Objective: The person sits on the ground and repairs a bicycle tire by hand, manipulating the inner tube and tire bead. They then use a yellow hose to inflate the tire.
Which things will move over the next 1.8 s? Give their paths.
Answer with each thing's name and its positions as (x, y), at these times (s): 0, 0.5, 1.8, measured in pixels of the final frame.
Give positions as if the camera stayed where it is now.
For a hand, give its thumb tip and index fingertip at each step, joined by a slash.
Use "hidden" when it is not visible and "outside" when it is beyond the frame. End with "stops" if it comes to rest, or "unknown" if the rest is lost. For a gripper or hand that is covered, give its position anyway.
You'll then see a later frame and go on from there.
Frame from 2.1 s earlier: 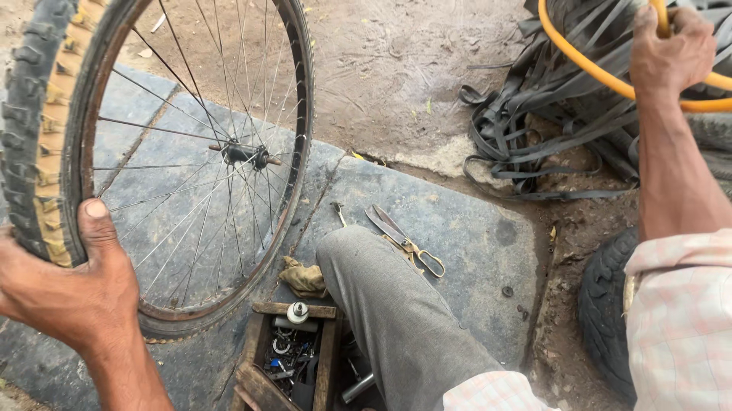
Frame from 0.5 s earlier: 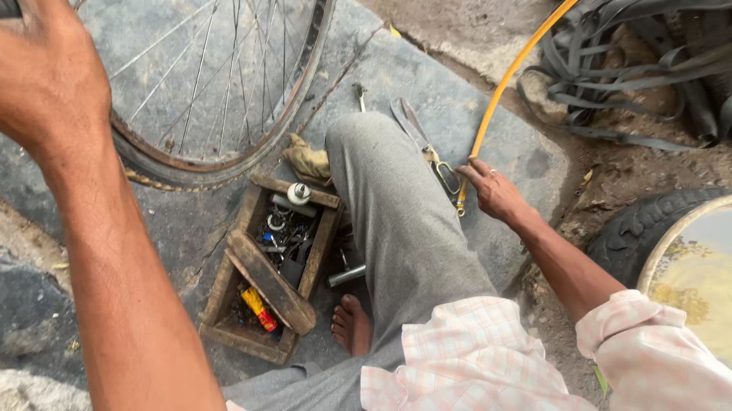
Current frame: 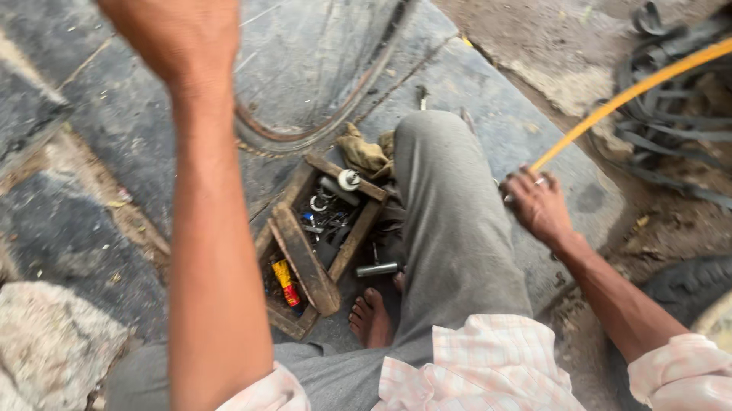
spoked bicycle wheel with tire: (315, 51) hidden (313, 15)
yellow air hose with brass nozzle: (618, 103) (514, 129) (470, 132)
right hand: (503, 193)/(498, 179) (411, 119)/(422, 90) (277, 92)/(285, 89)

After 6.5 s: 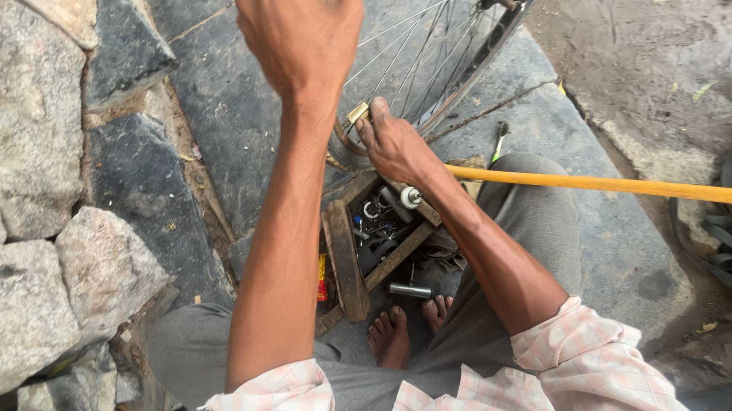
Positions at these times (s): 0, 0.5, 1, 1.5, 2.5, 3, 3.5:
spoked bicycle wheel with tire: hidden (437, 7) (436, 7) (435, 27) (427, 41) hidden hidden
yellow air hose with brass nozzle: (560, 182) (584, 181) (575, 178) (561, 182) (580, 181) (570, 186) (556, 182)
right hand: (358, 115)/(372, 120) (358, 117)/(375, 118) (361, 107)/(369, 114) (364, 118)/(380, 120) (418, 99)/(411, 128) (395, 120)/(388, 128) (376, 114)/(371, 123)

